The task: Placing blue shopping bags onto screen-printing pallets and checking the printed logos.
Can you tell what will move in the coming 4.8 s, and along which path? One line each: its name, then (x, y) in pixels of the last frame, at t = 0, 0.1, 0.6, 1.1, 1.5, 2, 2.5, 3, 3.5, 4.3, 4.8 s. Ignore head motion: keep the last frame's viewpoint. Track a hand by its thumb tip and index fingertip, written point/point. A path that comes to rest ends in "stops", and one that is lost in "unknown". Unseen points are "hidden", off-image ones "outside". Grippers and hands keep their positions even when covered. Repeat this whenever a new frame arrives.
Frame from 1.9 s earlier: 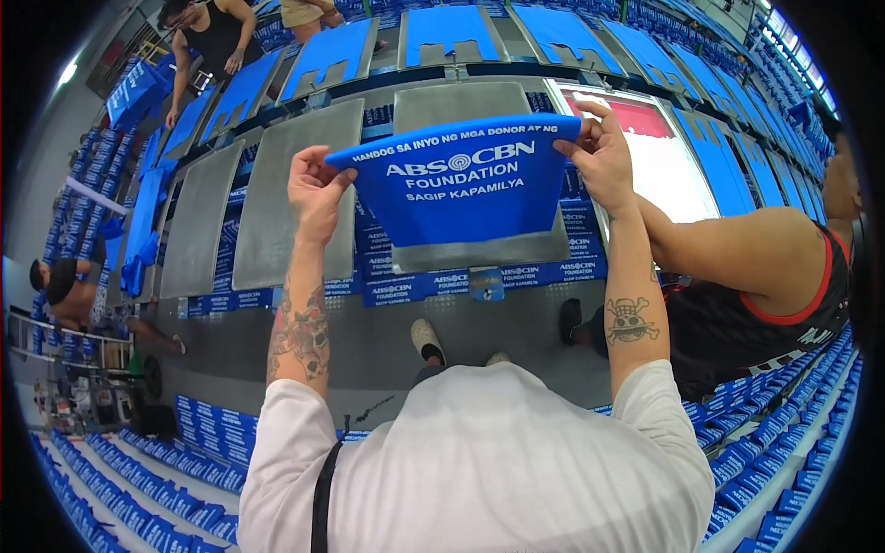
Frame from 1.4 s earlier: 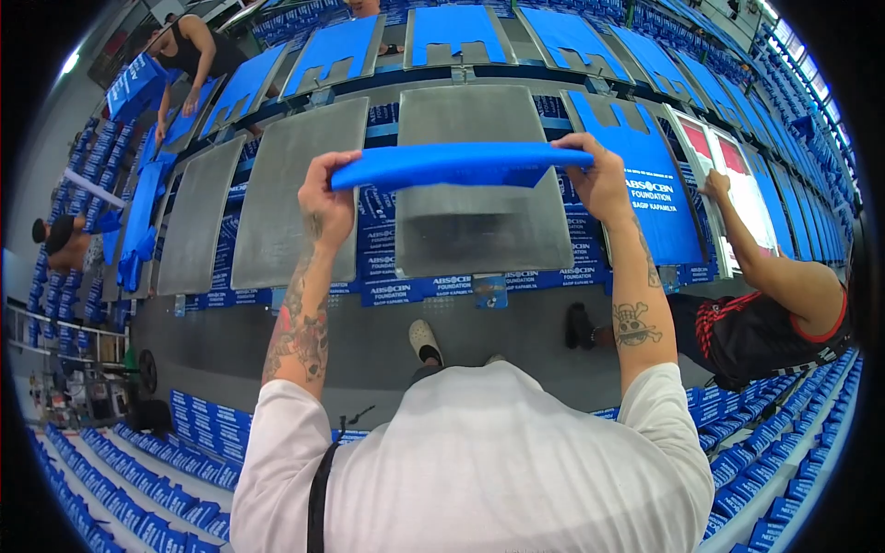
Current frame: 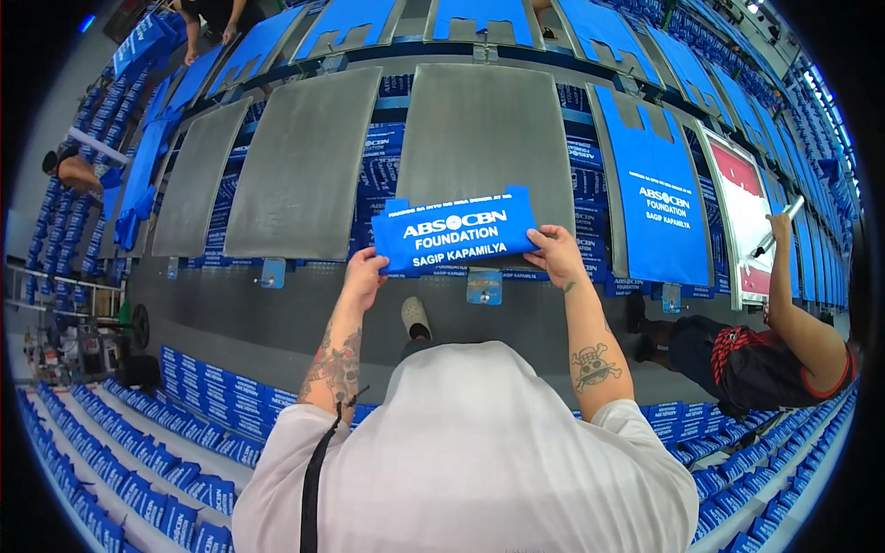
blue printed shopping bag: (456, 234) (455, 233) (454, 225) outside outside outside stops
left hand: (384, 250)/(383, 248) (384, 248)/(383, 246) (388, 250)/(389, 244) (304, 15)/(304, 13) outside (329, 6)/(334, 6) (291, 167)/(283, 162) (297, 173)/(285, 165) (296, 172)/(285, 165) stops
right hand: (533, 229)/(536, 229) (527, 229)/(528, 231) (528, 228)/(529, 220) outside outside (503, 221)/(505, 221) stops

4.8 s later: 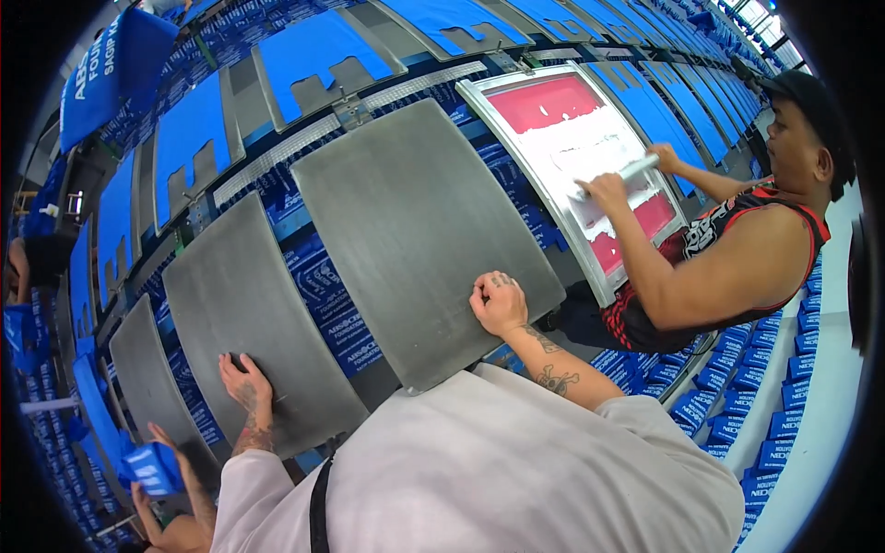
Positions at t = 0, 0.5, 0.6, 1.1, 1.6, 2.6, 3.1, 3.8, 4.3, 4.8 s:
blue printed shopping bag: (588, 157) (588, 157) (588, 157) (588, 157) (588, 157) (588, 157) (588, 157) (588, 157) (596, 177) (591, 170)
left hand: (241, 356)/(225, 354) (241, 357)/(226, 355) (242, 356)/(226, 354) (242, 357)/(226, 354) (241, 356)/(226, 354) (242, 355)/(225, 354) (231, 342)/(216, 341) (539, 321)/(533, 312) (604, 272)/(602, 257) (607, 240)/(606, 235)
right hand: (478, 291)/(482, 289) (478, 289)/(482, 287) (479, 289)/(482, 287) (478, 290)/(482, 289) (478, 291)/(482, 288) (478, 289)/(481, 287) (472, 286)/(476, 284) (587, 349)/(588, 351) (637, 310)/(638, 310) (654, 219)/(658, 200)

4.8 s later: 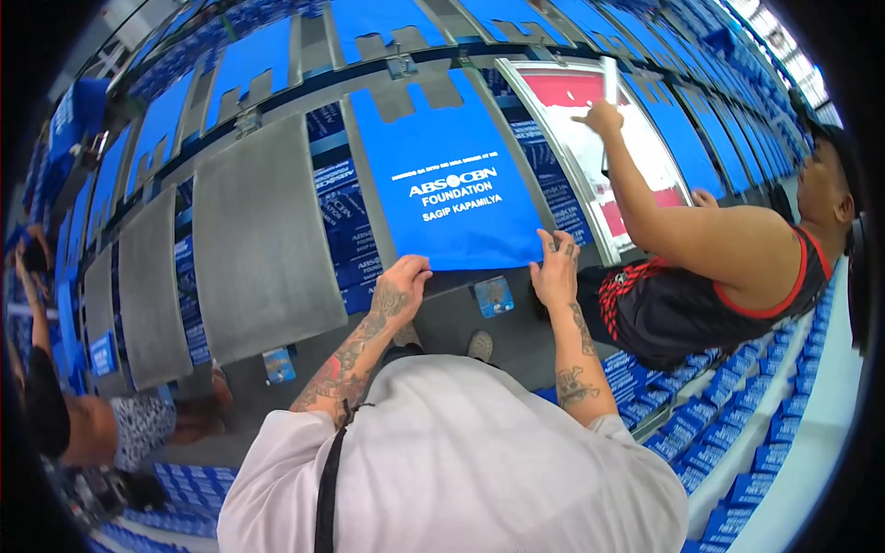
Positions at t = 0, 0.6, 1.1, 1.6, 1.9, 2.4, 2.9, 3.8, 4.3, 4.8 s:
blue printed shopping bag: (451, 187) (471, 190) (494, 160) (477, 229) (488, 260) (477, 241) (444, 169) (442, 237) (440, 243) (438, 250)
left hand: (427, 271)/(428, 266) (417, 277)/(415, 276) (413, 267)/(411, 263) (426, 324)/(405, 304) (412, 292)/(422, 280) (362, 227)/(363, 225) (324, 187)/(309, 171) (364, 261)/(370, 269) (371, 273)/(368, 273) (369, 282)/(367, 281)
right hand: (537, 258)/(544, 232) (539, 243)/(535, 241) (568, 224)/(564, 218) (548, 277)/(540, 255) (550, 248)/(534, 247) (550, 174)/(544, 170) (540, 134)/(550, 98) (512, 219)/(517, 221) (510, 221)/(511, 218) (503, 226)/(501, 221)

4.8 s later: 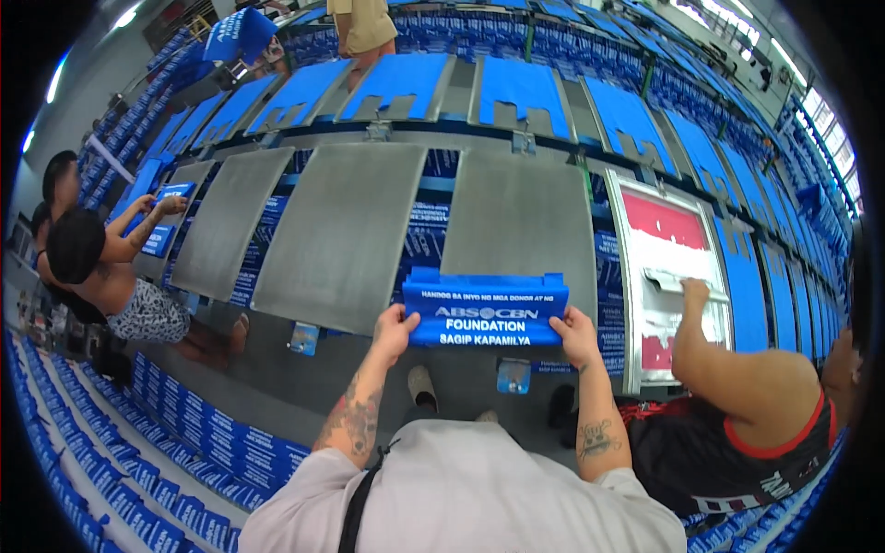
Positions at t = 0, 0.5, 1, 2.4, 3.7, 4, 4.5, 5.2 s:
blue printed shopping bag: (485, 314) (443, 124) outside (358, 5) stops
blue printed shopping bag: (744, 307) (744, 307) (744, 307) (683, 298) (649, 313) (651, 332) (621, 329) (665, 294)
left hand: (416, 314)/(414, 313) (373, 169)/(373, 161) (347, 7)/(348, 9) (641, 360)/(643, 353) (586, 351)/(571, 324) (579, 352)/(574, 340) (585, 282)/(577, 288) (636, 234)/(634, 220)
right hand: (551, 319)/(551, 314) (541, 98)/(541, 95) (514, 145)/(526, 115) (678, 385)/(685, 379) (659, 386)/(662, 368) (659, 400)/(652, 376) (670, 321)/(661, 324) (734, 307)/(738, 298)

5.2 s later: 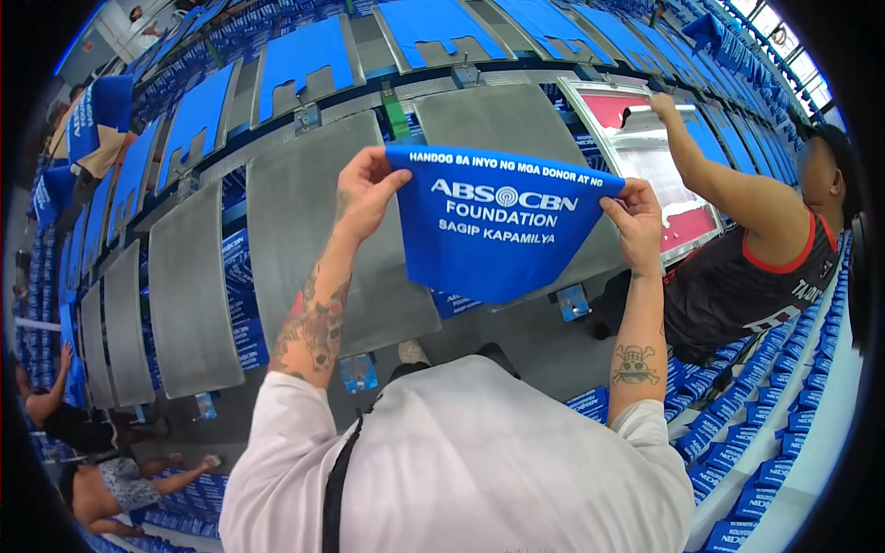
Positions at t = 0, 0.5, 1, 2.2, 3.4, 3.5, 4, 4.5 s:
blue printed shopping bag: (501, 214) (553, 186) (552, 222) (530, 233) (154, 35) (147, 58) (128, 80) (132, 69)
left hand: (407, 172)/(400, 155) (447, 196)/(452, 185) (451, 244)/(448, 243) (457, 238)/(453, 238) (143, 79)/(144, 82) (136, 95)/(138, 98) (113, 127)/(116, 127) (269, 170)/(275, 172)
right hand: (609, 198)/(612, 183) (635, 203)/(633, 195) (595, 229)/(594, 225) (585, 239)/(580, 237) (458, 169)/(461, 135) (478, 215)/(487, 187) (484, 225)/(492, 204) (479, 222)/(487, 202)

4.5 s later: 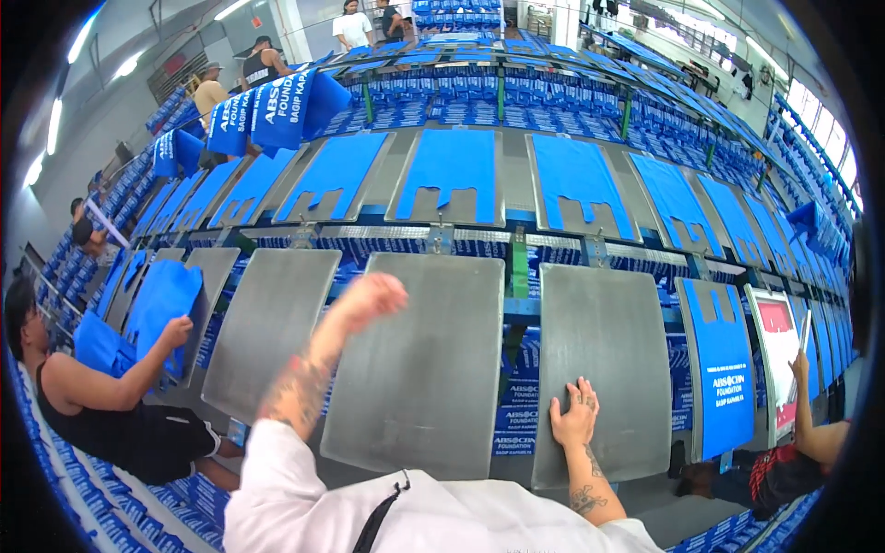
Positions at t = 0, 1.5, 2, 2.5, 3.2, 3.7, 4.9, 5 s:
blue printed shopping bag: (725, 376) (741, 383) (751, 379) (776, 377) (750, 418) (728, 416) (748, 413) (742, 410)
left hand: (394, 286)/(398, 290) (692, 448)/(695, 437) (708, 422)/(705, 421) (737, 425)/(734, 426) (705, 463)/(695, 450) (693, 392)/(690, 391) (699, 437)/(698, 431) (697, 426)/(693, 421)
right hand: (556, 402)/(571, 386) (725, 459)/(723, 458) (736, 433)/(743, 415) (764, 421)/(765, 414) (748, 449)/(739, 433) (754, 386)/(749, 385) (750, 429)/(751, 424) (747, 422)/(748, 417)

